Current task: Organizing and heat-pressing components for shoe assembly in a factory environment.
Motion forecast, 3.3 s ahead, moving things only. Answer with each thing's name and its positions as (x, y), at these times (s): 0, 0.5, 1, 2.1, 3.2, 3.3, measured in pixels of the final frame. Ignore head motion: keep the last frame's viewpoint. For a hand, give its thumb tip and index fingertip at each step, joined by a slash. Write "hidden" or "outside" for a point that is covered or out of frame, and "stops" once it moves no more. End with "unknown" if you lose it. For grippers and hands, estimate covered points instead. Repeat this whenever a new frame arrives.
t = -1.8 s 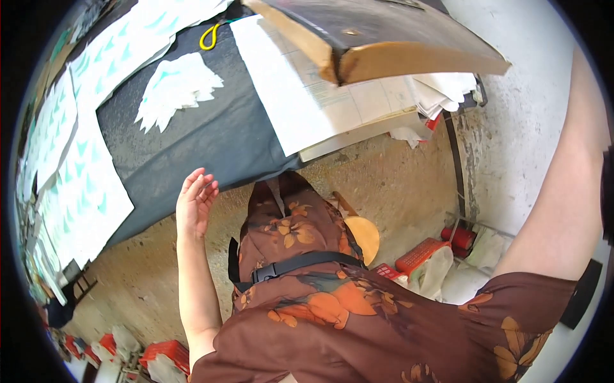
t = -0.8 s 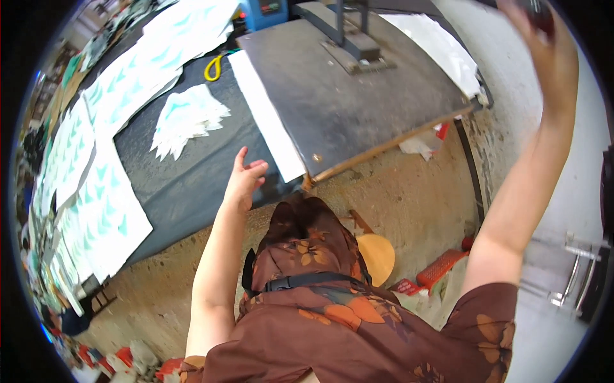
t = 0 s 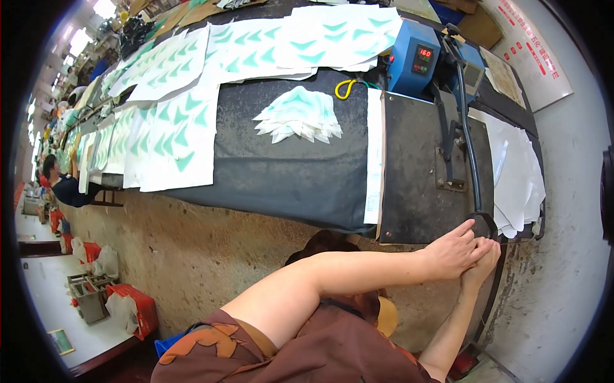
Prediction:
heat press lid with red-grip lever: (436, 169) (430, 170) (413, 170) (416, 165) (384, 113) (384, 113)
left hand: (471, 261)/(488, 239) (465, 259)/(480, 239) (361, 247)/(369, 237) (268, 222)/(270, 223) (179, 203)/(180, 201) (178, 203)/(178, 201)
right hand: (472, 242)/(474, 249) (464, 238)/(467, 244) (470, 239)/(472, 235) (476, 252)/(472, 236) (308, 264)/(309, 259) (308, 264)/(309, 259)

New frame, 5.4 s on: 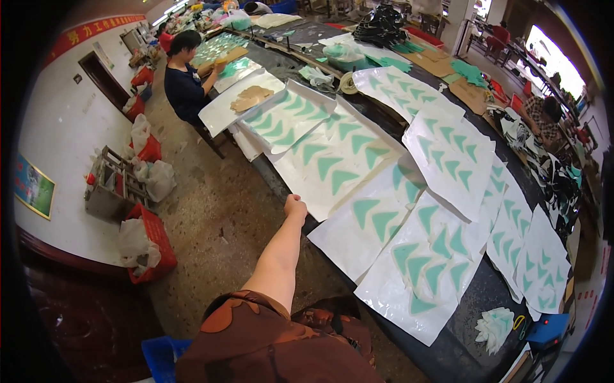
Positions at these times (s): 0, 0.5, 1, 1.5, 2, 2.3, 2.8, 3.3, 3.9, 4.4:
white backing sheet with green chevrons in two rows: (369, 215) (383, 218) (351, 209) (373, 218) (383, 219) (381, 209) stops
white backing sheet with scattered green chevrons: (427, 263) (427, 263) (427, 263) (427, 263) (427, 263) (427, 263) (427, 263) (427, 271) (415, 265) (413, 264)
left hand: (308, 203)/(307, 196) (349, 215)/(344, 213) (336, 193)/(332, 191) (348, 189)/(344, 180) (399, 176)/(393, 174) (377, 164)/(373, 164) (400, 234)/(392, 235) (399, 238)/(401, 234) (391, 232)/(390, 227) (388, 233)/(388, 217)

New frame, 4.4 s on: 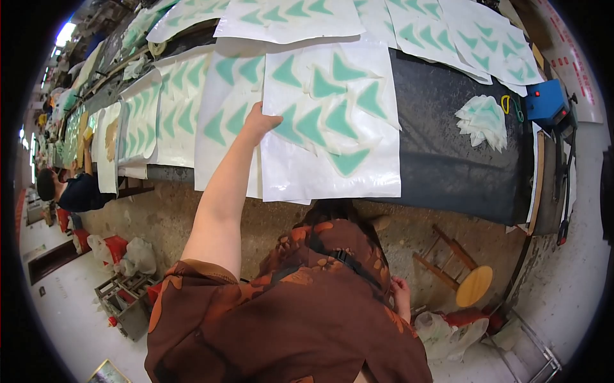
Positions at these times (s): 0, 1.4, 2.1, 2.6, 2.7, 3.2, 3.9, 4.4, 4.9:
green chevron shoe piece: (347, 162) (347, 162) (347, 162) (347, 162) (347, 162) (347, 162) (359, 162) (341, 179) (334, 180)
left hand: (279, 119)/(268, 106) (286, 141)/(279, 132) (269, 128)/(264, 128) (265, 119)/(267, 121) (263, 122)/(264, 124) (303, 151)/(301, 145) (338, 177)/(340, 174) (316, 186)/(319, 182) (322, 168)/(324, 161)

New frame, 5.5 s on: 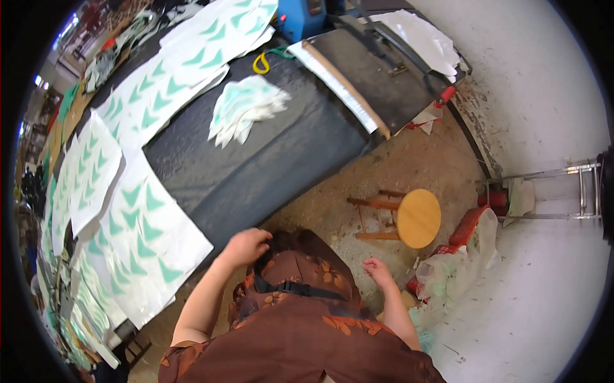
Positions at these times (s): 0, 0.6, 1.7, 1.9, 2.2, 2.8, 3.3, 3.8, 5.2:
stack of green and white shoe pieces: (246, 107) (246, 107) (246, 107) (246, 107) (246, 107) (247, 112) (246, 110) (246, 110) (270, 94)
left hand: (265, 248)/(268, 238) (317, 197)/(318, 189) (312, 223)/(307, 222) (274, 184)/(268, 188) (228, 122)/(213, 131) (234, 100)/(217, 114) (237, 104)/(222, 114) (237, 104)/(233, 108) (260, 91)/(260, 92)
right hand: (364, 265)/(363, 262) (427, 158)/(425, 146) (430, 98)/(438, 96) (431, 100)/(438, 97) (440, 100)/(443, 98) (446, 105)/(447, 99) stops

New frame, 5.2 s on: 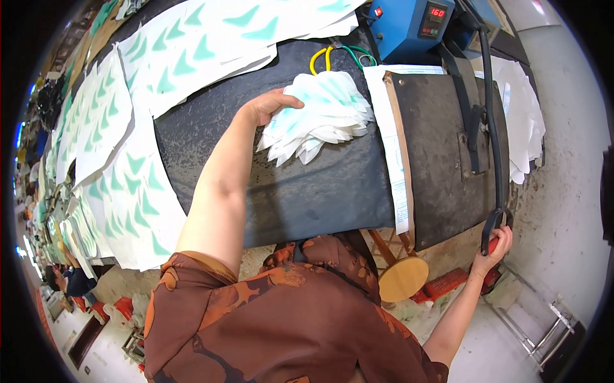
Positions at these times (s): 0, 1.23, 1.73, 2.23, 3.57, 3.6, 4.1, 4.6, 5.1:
heat press lid with red-grip lever: (453, 153) (440, 149) (497, 168) (508, 142) stops
blue-printed white sheet with eight green chevrons: (390, 148) (390, 148) (390, 148) (390, 148) (461, 181) (461, 186) (349, 286) (247, 213) (224, 175)
left hand: (305, 105)/(308, 96) (308, 172)/(298, 151) (350, 211)/(347, 197) (377, 215)/(357, 188) (372, 215)/(376, 203) (368, 220)/(373, 209) (201, 253)/(200, 246) (153, 234)/(157, 224) (178, 247)/(181, 241)

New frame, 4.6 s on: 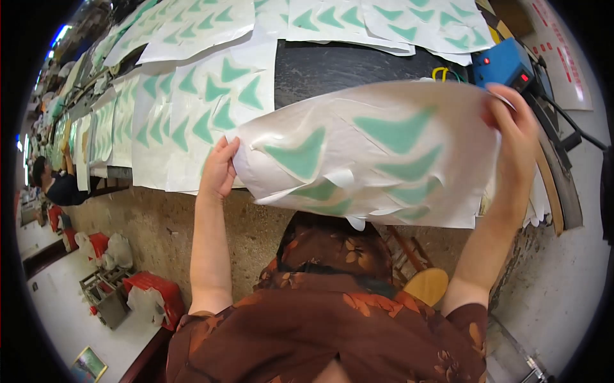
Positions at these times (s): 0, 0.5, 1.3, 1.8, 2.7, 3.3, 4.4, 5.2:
blue-printed white sheet with eight green chevrons: (365, 158) (315, 128) (319, 131) (312, 128) (313, 129) (343, 121) (487, 299) (535, 297)
left hand: (236, 138)/(243, 131) (234, 177)/(235, 174) (254, 186)/(248, 180) (265, 191)/(256, 181) (275, 203)/(266, 186) (238, 133)/(240, 105) (483, 264)/(491, 252) (529, 267)/(534, 257)
right hand: (497, 103)/(493, 92) (308, 27)/(307, 22) (307, 126)/(299, 120) (401, 84)/(407, 74) (393, 78)/(395, 74) (477, 158)/(476, 148) (495, 348)/(495, 344) (525, 349)/(524, 347)

